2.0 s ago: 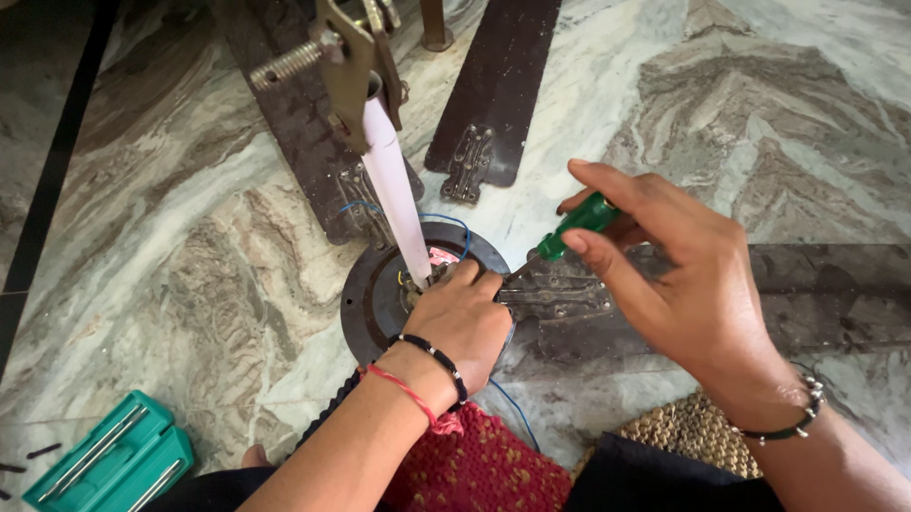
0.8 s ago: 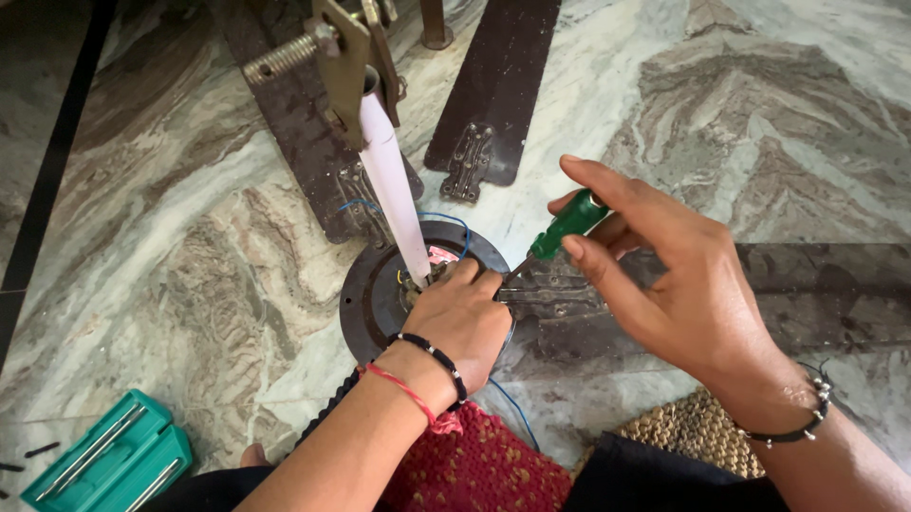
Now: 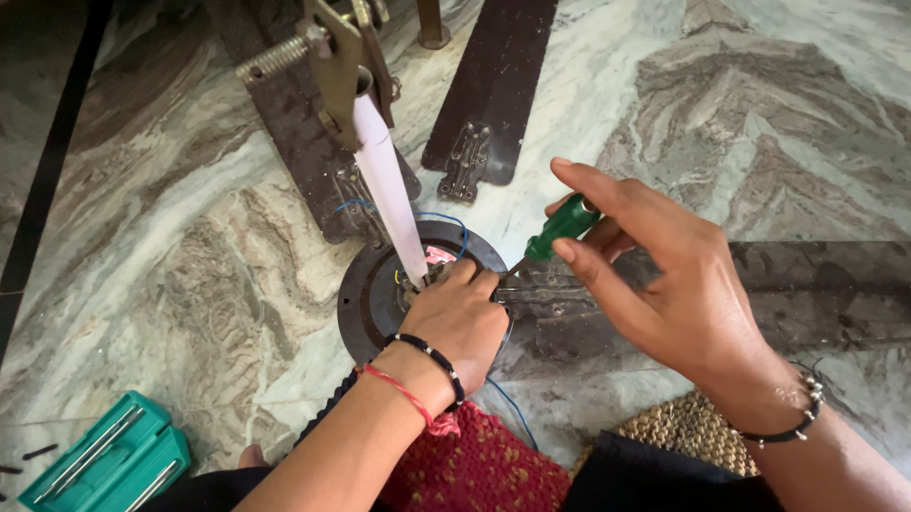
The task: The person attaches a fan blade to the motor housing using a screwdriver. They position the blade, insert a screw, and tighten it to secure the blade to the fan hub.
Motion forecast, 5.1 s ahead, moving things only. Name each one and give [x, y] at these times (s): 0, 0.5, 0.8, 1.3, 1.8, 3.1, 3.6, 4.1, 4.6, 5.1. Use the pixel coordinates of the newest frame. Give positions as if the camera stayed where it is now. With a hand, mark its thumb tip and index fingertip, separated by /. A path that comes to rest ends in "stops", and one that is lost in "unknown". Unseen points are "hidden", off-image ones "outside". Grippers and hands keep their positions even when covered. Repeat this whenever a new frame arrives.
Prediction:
right hand: [559, 249]/[559, 162] [561, 253]/[556, 167] [565, 244]/[558, 158] [568, 242]/[561, 171] [561, 244]/[557, 179] [557, 253]/[552, 176] [555, 248]/[551, 174] [558, 251]/[550, 181] [567, 242]/[560, 182] [569, 240]/[564, 182]

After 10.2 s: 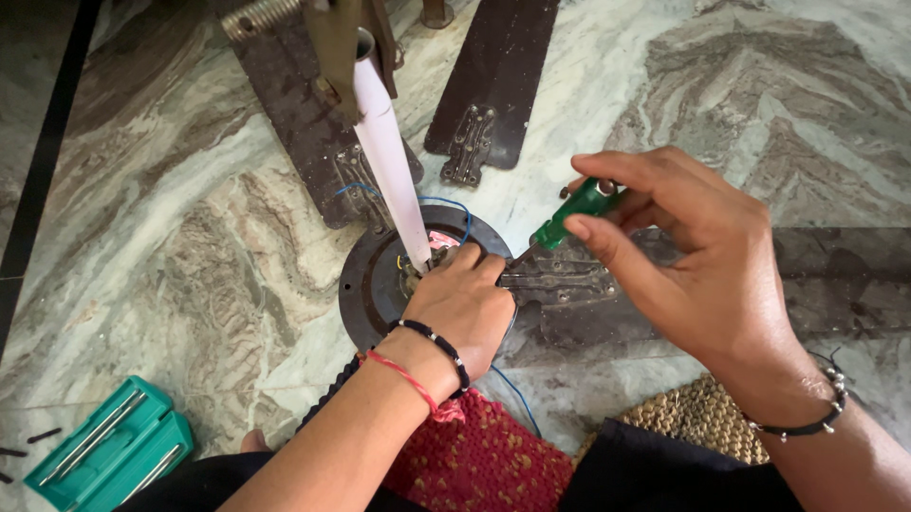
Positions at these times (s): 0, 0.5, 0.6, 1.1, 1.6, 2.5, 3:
right hand: [575, 229]/[579, 163] [572, 231]/[583, 174] [571, 230]/[589, 174] [567, 239]/[590, 183] [567, 242]/[603, 191] [583, 222]/[611, 179] [576, 225]/[614, 177]

